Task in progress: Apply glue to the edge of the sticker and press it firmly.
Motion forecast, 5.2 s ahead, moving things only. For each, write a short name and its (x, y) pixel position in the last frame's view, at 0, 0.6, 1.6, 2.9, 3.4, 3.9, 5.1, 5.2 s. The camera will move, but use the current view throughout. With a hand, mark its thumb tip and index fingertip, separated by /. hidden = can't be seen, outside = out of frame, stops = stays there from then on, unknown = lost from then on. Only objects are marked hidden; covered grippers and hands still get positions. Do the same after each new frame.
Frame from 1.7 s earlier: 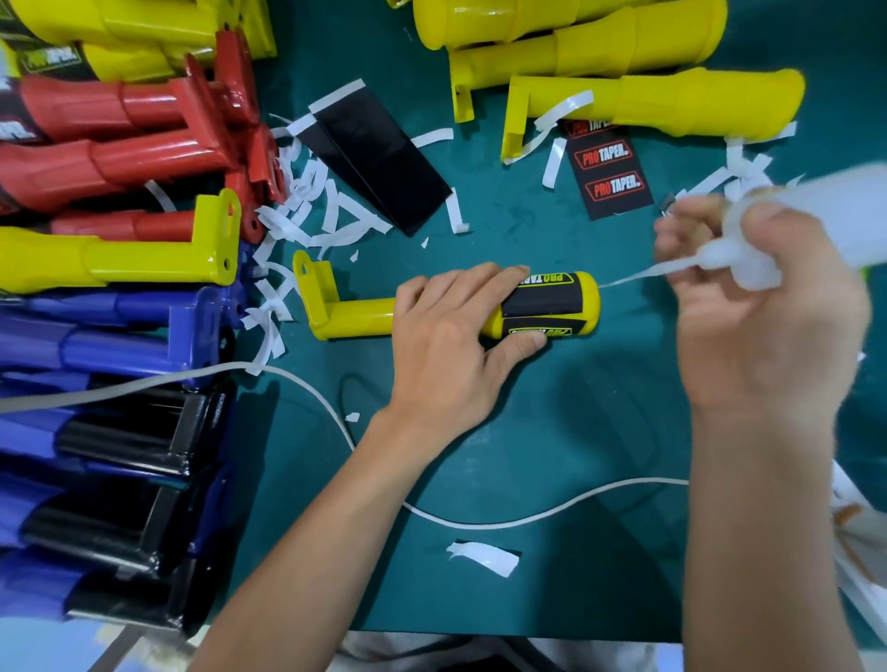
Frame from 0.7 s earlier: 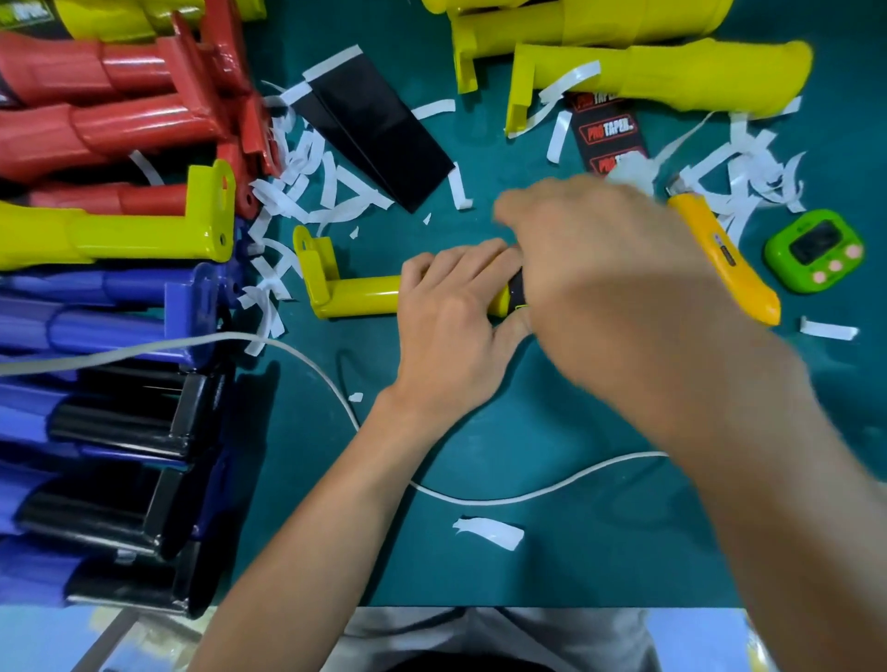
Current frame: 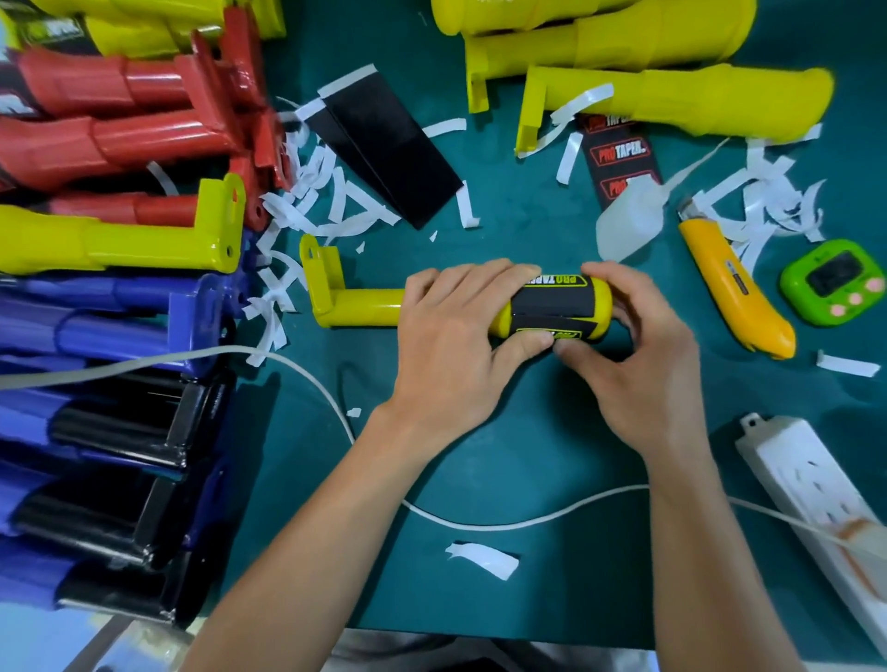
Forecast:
left hand: (551, 322)/(528, 270) (554, 318)/(531, 272) (553, 324)/(536, 277) (548, 317)/(537, 277) (529, 329)/(533, 268) (523, 323)/(536, 273) (520, 291)/(518, 253) (524, 293)/(521, 255)
right hand: (555, 347)/(585, 273) (563, 325)/(589, 271) (577, 330)/(593, 272) (585, 318)/(590, 274) (581, 311)/(591, 278) (584, 317)/(593, 283) (569, 305)/(590, 280) (571, 308)/(589, 279)

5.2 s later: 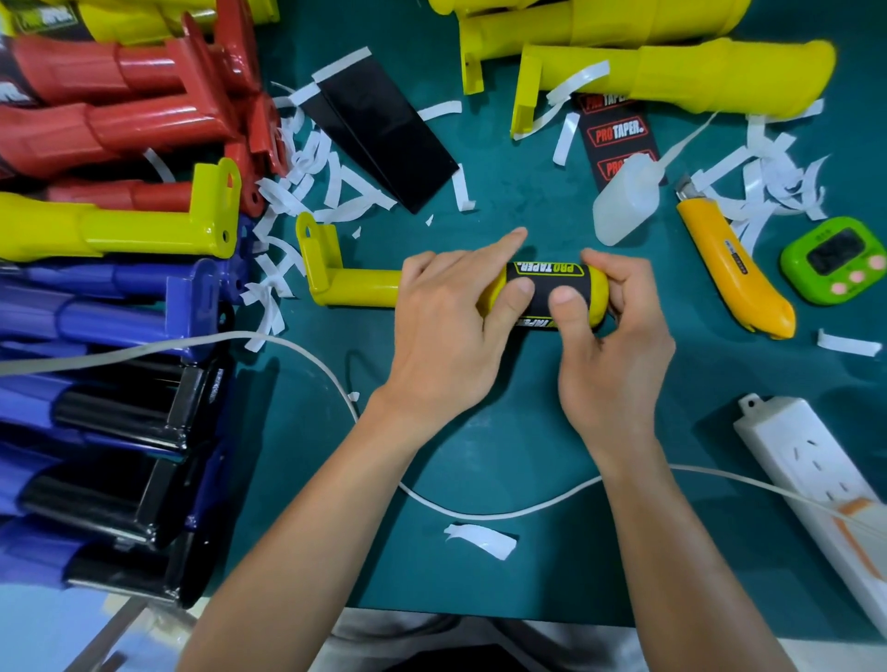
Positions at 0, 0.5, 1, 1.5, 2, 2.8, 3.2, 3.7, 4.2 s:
yellow tool with black label: (457, 291) (457, 291) (457, 290) (456, 292) (452, 288) (456, 289) (454, 287) (455, 290) (470, 244)
left hand: (517, 274)/(514, 236) (491, 272)/(505, 237) (488, 274)/(506, 239) (470, 338)/(517, 248) (472, 321)/(519, 250) (513, 287)/(520, 252) (487, 277)/(509, 241) (503, 329)/(503, 224) (489, 294)/(449, 258)
right hand: (565, 289)/(584, 259) (540, 285)/(579, 261) (593, 285)/(583, 256) (536, 290)/(553, 259) (504, 293)/(552, 258) (532, 338)/(556, 269) (542, 304)/(555, 251) (581, 302)/(577, 243) (489, 370)/(496, 292)

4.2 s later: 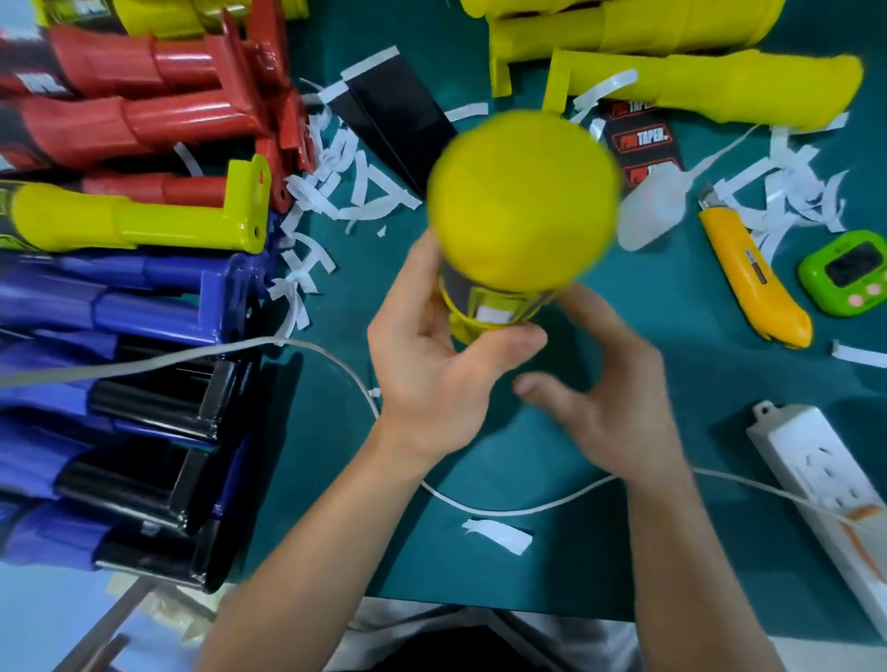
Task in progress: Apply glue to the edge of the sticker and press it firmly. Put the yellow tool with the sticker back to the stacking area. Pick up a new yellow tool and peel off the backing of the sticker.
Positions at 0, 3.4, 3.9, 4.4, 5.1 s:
yellow tool with black label: (506, 249) (64, 155) stops
plain yellow tool: (701, 83) (670, 80) (613, 99) (521, 128) (499, 287)
left hand: (531, 300)/(484, 262) (415, 181)/(418, 225) (433, 208)/(433, 227) (297, 178)/(377, 155) (464, 270)/(467, 256)
right hand: (515, 371)/(525, 296) (747, 128)/(739, 61) unknown

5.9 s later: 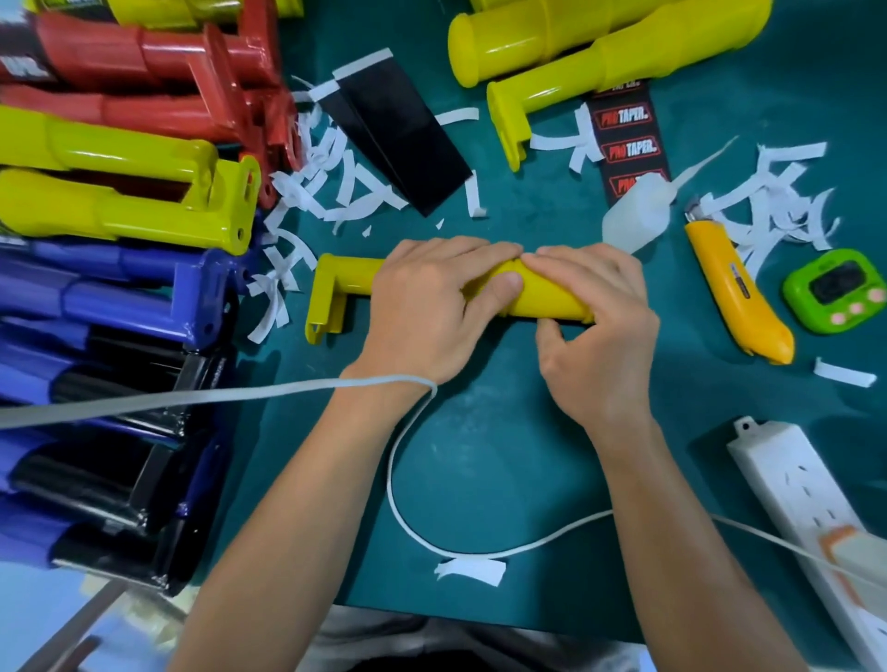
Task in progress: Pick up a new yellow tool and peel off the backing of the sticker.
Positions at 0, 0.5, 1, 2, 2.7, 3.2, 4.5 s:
black sticker with white backing strip: (405, 130) (405, 130) (405, 130) (562, 310) (529, 388) (525, 321) (527, 386)
left hand: (512, 268)/(513, 245) (496, 242)/(504, 253) (398, 212)/(393, 277) (441, 232)/(465, 224) (536, 311)/(531, 311) (485, 267)/(473, 271) (505, 285)/(506, 288)
right hand: (557, 318)/(540, 259) (552, 320)/(538, 258) (506, 248)/(485, 211) (516, 291)/(515, 280) (502, 349)/(507, 359) (544, 294)/(534, 300) (535, 305)/(522, 318)

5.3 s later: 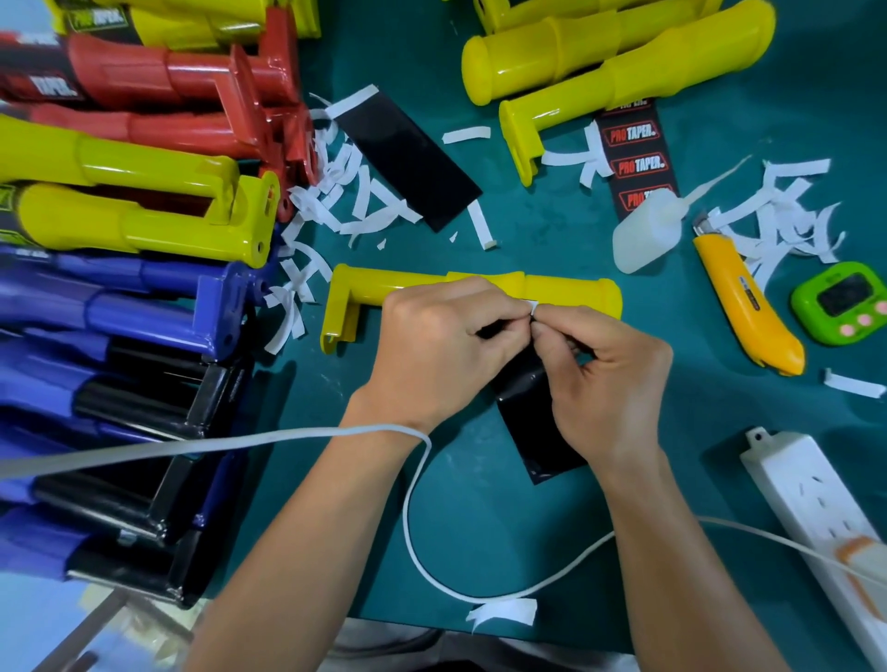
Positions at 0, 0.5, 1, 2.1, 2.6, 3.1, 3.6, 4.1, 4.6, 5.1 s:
black sticker with white backing strip: (535, 399) (531, 394) (529, 397) (531, 394) (525, 390) (531, 387) (528, 390) (518, 392) (519, 389) (515, 385)
left hand: (508, 299)/(513, 310) (503, 306)/(512, 308) (499, 298)/(511, 305) (518, 303)/(518, 297) (509, 300)/(516, 293) (524, 304)/(528, 298) (522, 304)/(527, 301) (522, 289)/(520, 298) (512, 292)/(520, 296) (509, 296)/(517, 292)
right hand: (545, 322)/(533, 334) (539, 320)/(523, 314) (543, 320)/(533, 337) (540, 320)/(524, 315) (538, 314)/(527, 301) (556, 301)/(540, 319) (551, 311)/(536, 318) (549, 309)/(530, 320) (545, 306)/(529, 311) (545, 304)/(526, 309)

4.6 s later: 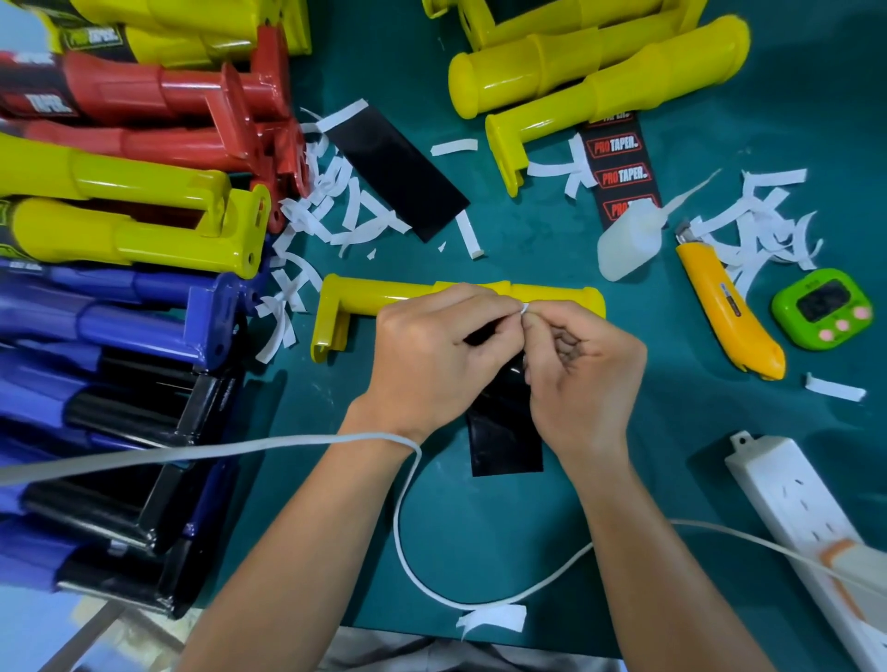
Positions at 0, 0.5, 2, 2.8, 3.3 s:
black sticker with white backing strip: (504, 395) (500, 391) (520, 368) (506, 373) (508, 376)
left hand: (496, 300)/(505, 304) (494, 304)/(501, 299) (499, 302)/(506, 277) (507, 325)/(521, 293) (507, 326)/(516, 302)
right hand: (529, 313)/(513, 318) (529, 311)/(510, 316) (565, 303)/(558, 298) (536, 318)/(530, 316) (537, 318)/(530, 312)

